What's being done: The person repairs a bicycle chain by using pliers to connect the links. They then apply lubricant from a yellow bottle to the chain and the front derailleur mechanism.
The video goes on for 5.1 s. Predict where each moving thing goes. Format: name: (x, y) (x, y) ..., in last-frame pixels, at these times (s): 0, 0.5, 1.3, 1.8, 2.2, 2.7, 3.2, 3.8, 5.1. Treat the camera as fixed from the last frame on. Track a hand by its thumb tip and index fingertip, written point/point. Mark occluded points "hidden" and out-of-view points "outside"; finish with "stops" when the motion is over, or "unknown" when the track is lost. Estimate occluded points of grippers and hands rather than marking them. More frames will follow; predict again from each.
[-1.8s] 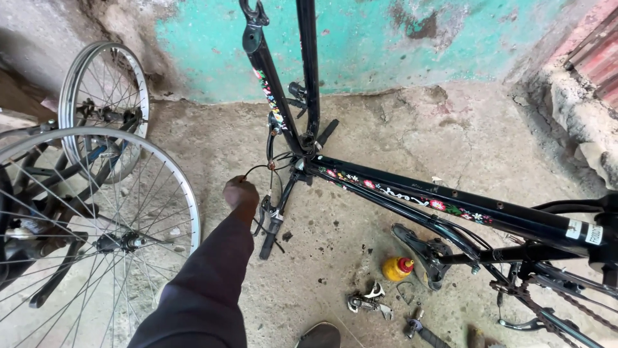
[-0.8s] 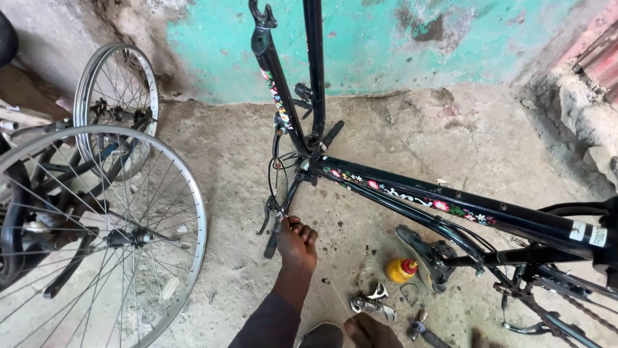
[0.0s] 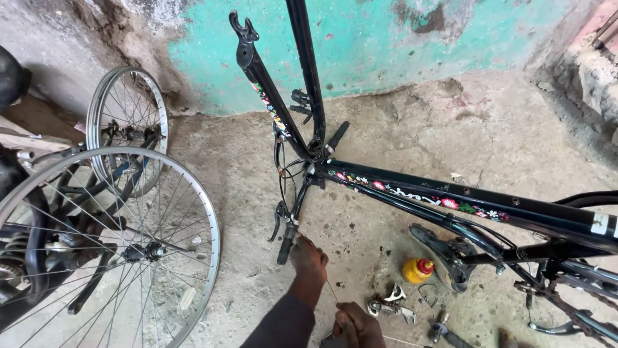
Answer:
thin steel bicycle cable with black housing: (333, 292) (383, 308) outside (575, 339) (499, 327) (485, 290) (570, 346) outside outside
left hand: (298, 234)/(306, 244) (289, 212)/(305, 225) outside (558, 346)/(540, 297) (469, 307)/(471, 271) (434, 267)/(434, 246) (546, 297)/(532, 290) (542, 334)/(513, 327) outside
right hand: (340, 316)/(335, 310) (357, 321)/(356, 332) outside outside outside (553, 344)/(546, 323) outside outside outside

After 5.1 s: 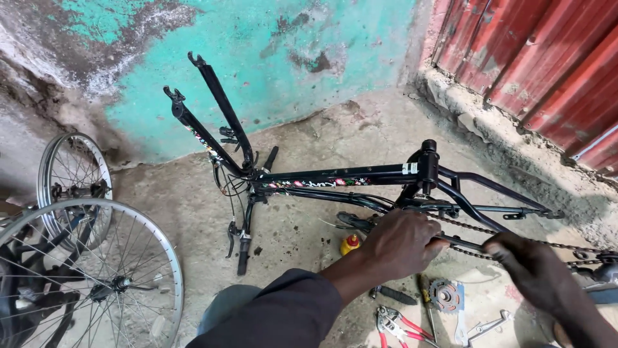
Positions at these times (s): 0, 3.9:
thin steel bicycle cable with black housing: (464, 244) (392, 208)
left hand: (446, 244)/(428, 240) (281, 192)/(262, 179)
right hand: (493, 248)/(484, 253) (508, 241)/(516, 257)

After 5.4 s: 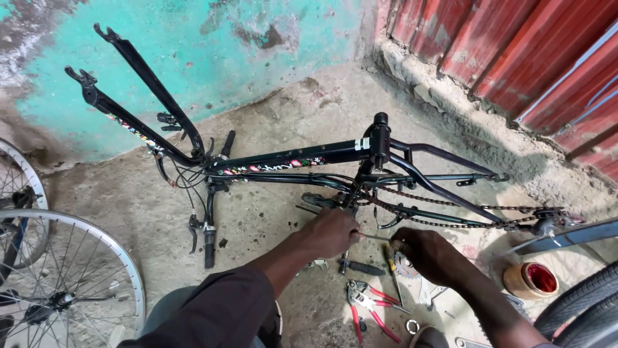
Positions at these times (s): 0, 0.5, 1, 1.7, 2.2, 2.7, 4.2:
yellow lubricant bottle with red cap: (314, 224) (314, 224) (314, 224) (314, 224) (314, 224) (314, 224) (317, 251)
thin steel bicycle cable with black housing: (375, 237) (382, 213) (380, 205) (363, 214) (338, 213) (340, 209) (337, 204)
left hand: (360, 233)/(351, 238) (361, 230)/(351, 208) (355, 191)/(345, 184) (310, 196)/(301, 208) (283, 205)/(278, 205) (294, 201)/(285, 214) (286, 201)/(289, 200)
right hand: (397, 243)/(396, 246) (414, 223)/(412, 237) (400, 217)/(398, 235) (429, 240)/(425, 247) (439, 235)/(426, 224) (450, 230)/(435, 222) (303, 265)/(318, 242)

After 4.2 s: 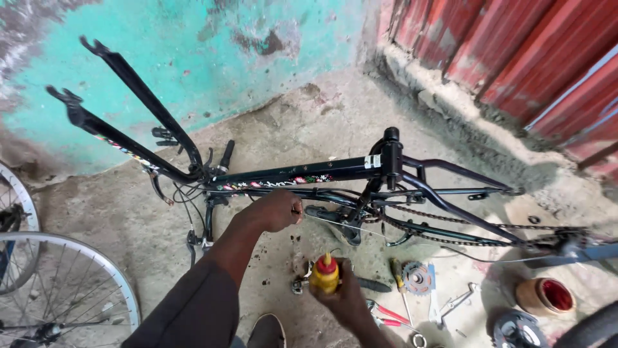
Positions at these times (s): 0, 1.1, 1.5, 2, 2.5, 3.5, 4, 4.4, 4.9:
yellow lubricant bottle with red cap: (325, 275) (370, 244) (371, 221) (344, 214) (343, 215) (344, 217) (357, 219) (370, 223) (387, 226)
thin steel bicycle cable with black housing: (348, 226) (340, 223) (329, 230) (322, 232) (325, 234) (324, 235) (322, 231) (327, 235) (334, 236)
left hand: (294, 223)/(296, 222) (319, 235)/(329, 217) (295, 217)/(298, 216) (295, 222)/(296, 220) (301, 226)/(298, 222) (303, 228)/(302, 222) (299, 223)/(299, 221) stops
right hand: (312, 292)/(327, 266) (366, 272)/(381, 240) (361, 240)/(382, 213) (327, 221)/(361, 203) (325, 224)/(357, 205) (329, 226)/(358, 206) (340, 227)/(372, 206) (351, 231)/(384, 209) (373, 235)/(405, 214)

